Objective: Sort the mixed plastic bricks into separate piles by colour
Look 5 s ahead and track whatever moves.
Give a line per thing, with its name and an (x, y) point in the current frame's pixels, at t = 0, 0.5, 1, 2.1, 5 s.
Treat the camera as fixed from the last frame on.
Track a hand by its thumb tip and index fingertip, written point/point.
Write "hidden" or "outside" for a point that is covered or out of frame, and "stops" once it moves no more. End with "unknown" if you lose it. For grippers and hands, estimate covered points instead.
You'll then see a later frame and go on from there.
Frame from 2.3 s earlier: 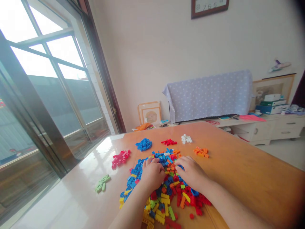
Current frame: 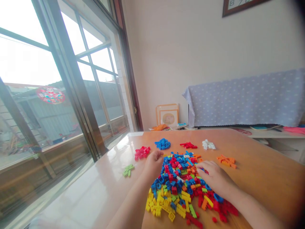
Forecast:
small pile of green bricks: (128, 170) (128, 170) (128, 170) (130, 165) (128, 158)
left hand: (162, 158)/(163, 156) (133, 180)/(133, 186) (132, 185)/(133, 184) (134, 168)/(129, 166) (149, 144)/(144, 145)

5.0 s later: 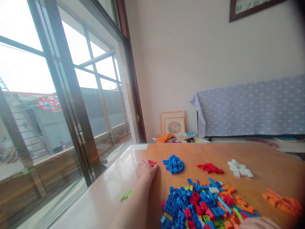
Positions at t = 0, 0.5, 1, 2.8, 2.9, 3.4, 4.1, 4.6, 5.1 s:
yellow brick: outside outside outside outside outside outside hidden hidden (141, 217)
small pile of green bricks: (126, 195) (126, 195) (126, 195) hidden (139, 190) stops
left hand: (157, 164)/(150, 164) (155, 161)/(146, 156) (136, 159)/(138, 156) unknown

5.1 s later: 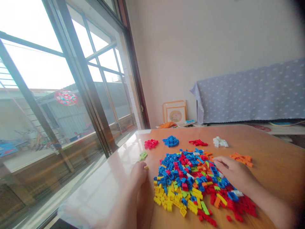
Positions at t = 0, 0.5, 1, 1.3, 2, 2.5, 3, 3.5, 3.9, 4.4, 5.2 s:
heap of mixed-colour bricks: (192, 183) (192, 183) (192, 183) (189, 179) (198, 175) (194, 174) (199, 177) (198, 174) stops
left hand: (144, 170)/(146, 166) (145, 168)/(144, 165) (156, 163)/(155, 162) (174, 185)/(163, 167) (174, 173)/(174, 167) (182, 158)/(181, 154) (182, 156)/(182, 154) (207, 193)/(202, 169) (206, 191)/(205, 173) (202, 181)/(202, 177) (200, 178)/(198, 177)
right hand: (216, 162)/(214, 162) (217, 163)/(214, 164) (215, 163)/(213, 164) (198, 184)/(193, 171) (184, 201)/(178, 174) (196, 178)/(190, 167) (223, 156)/(219, 155) (216, 163)/(223, 170) (208, 164)/(209, 167) (212, 175)/(214, 172) (219, 166)/(215, 165)

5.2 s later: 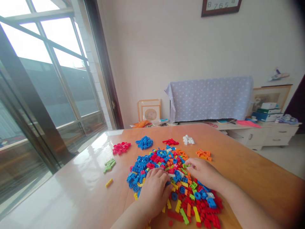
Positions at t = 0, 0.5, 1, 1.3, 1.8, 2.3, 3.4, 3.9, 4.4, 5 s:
left hand: (172, 187)/(171, 187) (168, 182)/(169, 171) (165, 180)/(165, 175) (164, 181)/(164, 176) (164, 182)/(164, 174) (166, 184)/(164, 177) (163, 177)/(164, 174) (158, 170)/(159, 170) stops
right hand: (189, 168)/(185, 167) (187, 168)/(181, 157) (194, 155)/(191, 151) (199, 146)/(196, 141) (190, 152)/(187, 149) (180, 154)/(179, 152) (210, 149)/(214, 149) (210, 154)/(210, 152) (206, 154)/(205, 154) (207, 155)/(206, 156)

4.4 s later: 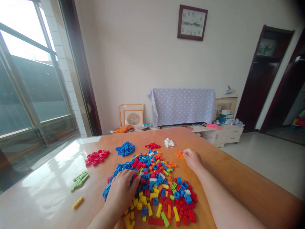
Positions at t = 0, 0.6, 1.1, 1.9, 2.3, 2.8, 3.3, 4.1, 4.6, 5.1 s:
thin light blue brick: hidden hidden hidden hidden hidden hidden (159, 164) (152, 179) (139, 174) (128, 169)
left hand: (140, 176)/(140, 177) (139, 175)/(139, 176) (139, 175)/(138, 172) (145, 186)/(146, 180) (141, 182)/(144, 183) (143, 183)/(146, 182) (143, 181)/(147, 174) (148, 185)/(151, 179) (139, 178)/(142, 177) (125, 170)/(125, 171)
right hand: (184, 155)/(184, 155) (185, 156)/(184, 156) (183, 155)/(184, 156) (167, 170)/(168, 167) (169, 166)/(167, 167) (168, 170)/(166, 169) (161, 163)/(160, 166) (153, 178)/(155, 183) (159, 167)/(159, 172) (180, 150)/(180, 155)

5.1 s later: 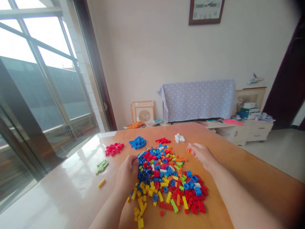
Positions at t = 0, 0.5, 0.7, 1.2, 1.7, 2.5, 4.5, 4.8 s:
thin light blue brick: (139, 158) (131, 155) (129, 157) (100, 164) (103, 176) (105, 170) hidden hidden
left hand: (137, 160)/(137, 160) (130, 159)/(130, 160) (127, 160)/(128, 162) (100, 169)/(101, 169) (99, 181)/(101, 182) (101, 175)/(102, 176) (106, 182)/(104, 179) (108, 178)/(106, 180)
right hand: (189, 144)/(190, 149) (189, 143)/(189, 150) (179, 153)/(186, 159) (179, 154)/(184, 160) (178, 155)/(181, 161) (179, 154)/(183, 160) (178, 156)/(181, 161) (175, 157)/(181, 163)

